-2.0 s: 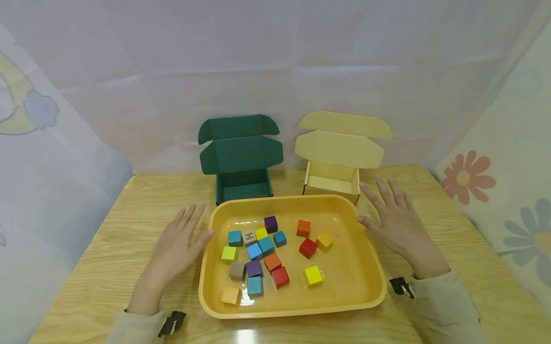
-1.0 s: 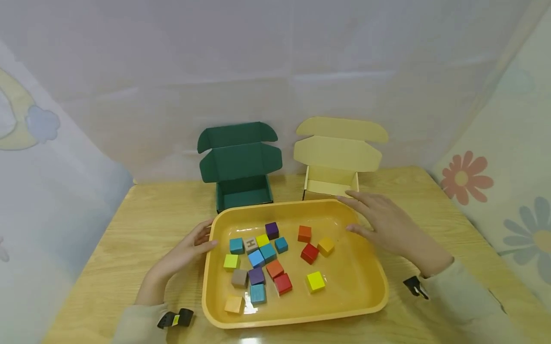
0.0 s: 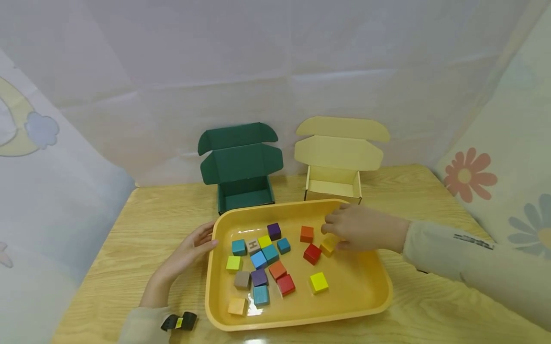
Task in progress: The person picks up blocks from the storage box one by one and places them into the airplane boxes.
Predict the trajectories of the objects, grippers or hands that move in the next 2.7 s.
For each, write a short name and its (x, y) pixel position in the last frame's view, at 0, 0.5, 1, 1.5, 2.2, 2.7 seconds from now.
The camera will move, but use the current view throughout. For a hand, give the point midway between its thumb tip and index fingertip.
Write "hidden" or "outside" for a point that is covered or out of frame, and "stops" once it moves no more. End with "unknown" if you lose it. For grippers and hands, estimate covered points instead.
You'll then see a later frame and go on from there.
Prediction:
golden yellow block: (329, 246) (329, 249) (329, 249) (329, 249) (332, 225) (327, 192)
right hand: (339, 243) (335, 251) (334, 248) (339, 243) (340, 229) (331, 196)

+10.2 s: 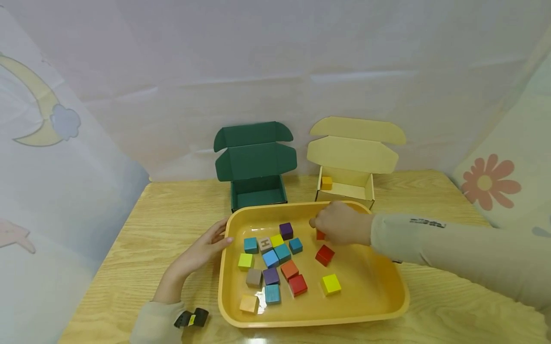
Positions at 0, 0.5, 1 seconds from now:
orange block: (320, 234) (326, 224) (337, 201)
right hand: (328, 235) (334, 226) (343, 203)

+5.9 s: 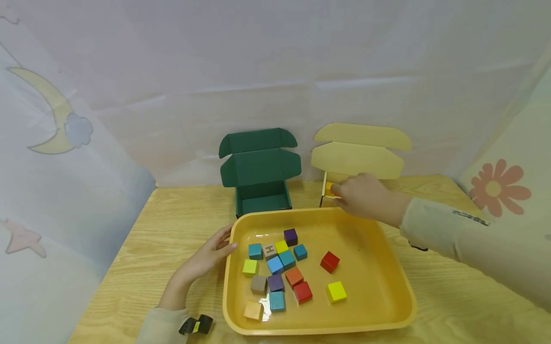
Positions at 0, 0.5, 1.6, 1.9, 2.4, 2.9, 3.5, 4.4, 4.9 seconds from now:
dark red block: (330, 262) (330, 262) (330, 262) (330, 262) (327, 269) (328, 270) (329, 259) (341, 215) (352, 200)
right hand: (344, 201) (338, 219) (335, 259) (332, 266) (332, 273) (332, 273) (335, 258) (346, 218) (356, 203)

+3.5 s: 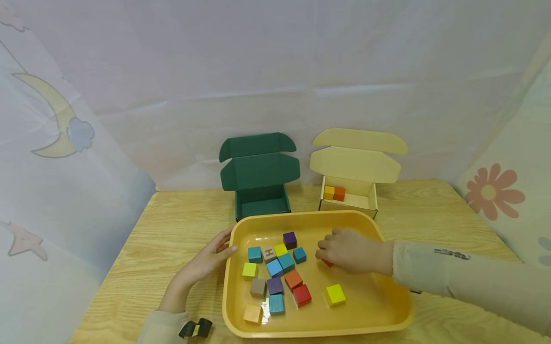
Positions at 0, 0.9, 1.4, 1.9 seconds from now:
dark red block: (328, 262) (340, 218) (350, 203) (353, 192)
right hand: (334, 261) (345, 221) (355, 206) (357, 196)

